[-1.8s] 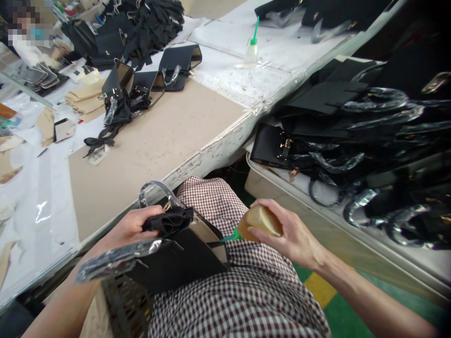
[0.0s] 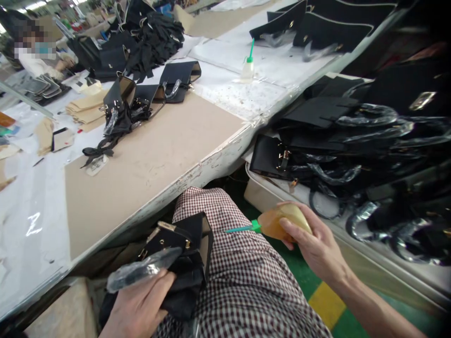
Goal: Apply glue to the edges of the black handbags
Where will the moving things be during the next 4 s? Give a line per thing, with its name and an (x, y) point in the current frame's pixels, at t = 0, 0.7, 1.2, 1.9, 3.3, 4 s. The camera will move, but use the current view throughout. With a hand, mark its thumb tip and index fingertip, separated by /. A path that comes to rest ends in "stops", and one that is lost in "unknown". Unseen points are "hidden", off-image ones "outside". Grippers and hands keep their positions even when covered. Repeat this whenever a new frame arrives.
amber glue bottle with green nozzle: (282, 223) (238, 219) (243, 231) (245, 221) (259, 250) (258, 244)
left hand: (148, 295)/(170, 277) (158, 295)/(180, 280) (158, 297)/(178, 282) (157, 296)/(178, 279) (157, 295)/(178, 282) (160, 300)/(182, 287)
right hand: (281, 218)/(278, 208) (232, 221)/(236, 207) (239, 225)/(239, 222) (240, 216)/(244, 210) (256, 245)/(253, 242) (250, 239)/(248, 231)

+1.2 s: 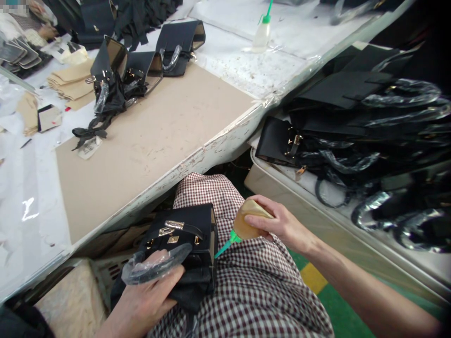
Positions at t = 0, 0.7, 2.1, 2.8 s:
amber glue bottle with green nozzle: (250, 221) (252, 210) (270, 242) (268, 235)
right hand: (246, 215)/(246, 211) (247, 205)/(250, 198) (268, 237)/(261, 232) (260, 231)/(256, 221)

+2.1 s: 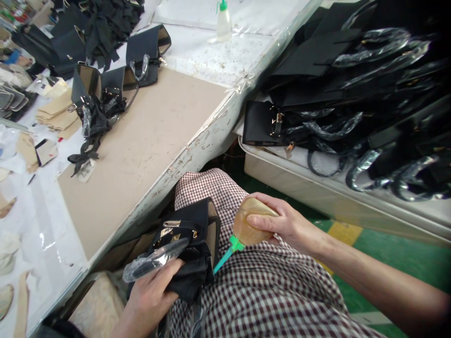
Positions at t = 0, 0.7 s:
right hand: (247, 218)/(246, 215) (241, 214)/(241, 206)

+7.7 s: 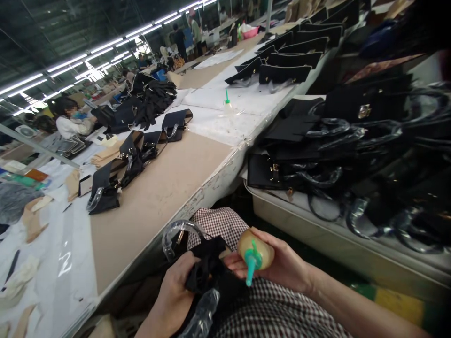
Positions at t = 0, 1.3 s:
amber glue bottle with green nozzle: (255, 251) (243, 260)
black handbag with wrapped handles: (211, 286) (194, 286)
left hand: (206, 273)/(204, 278) (216, 286)/(209, 265)
right hand: (249, 229)/(233, 250) (244, 239)/(223, 247)

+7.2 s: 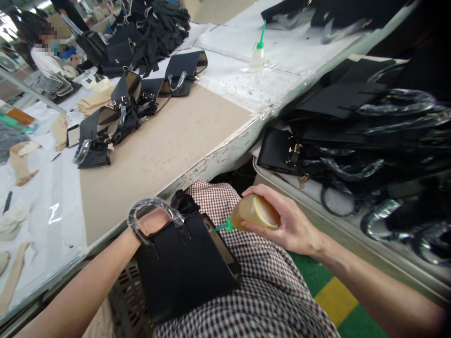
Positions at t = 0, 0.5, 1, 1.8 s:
amber glue bottle with green nozzle: (254, 214) (261, 229) (259, 232) (265, 221)
right hand: (243, 222)/(245, 197) (250, 238)/(249, 215) (251, 238)/(249, 223) (257, 224)/(262, 206)

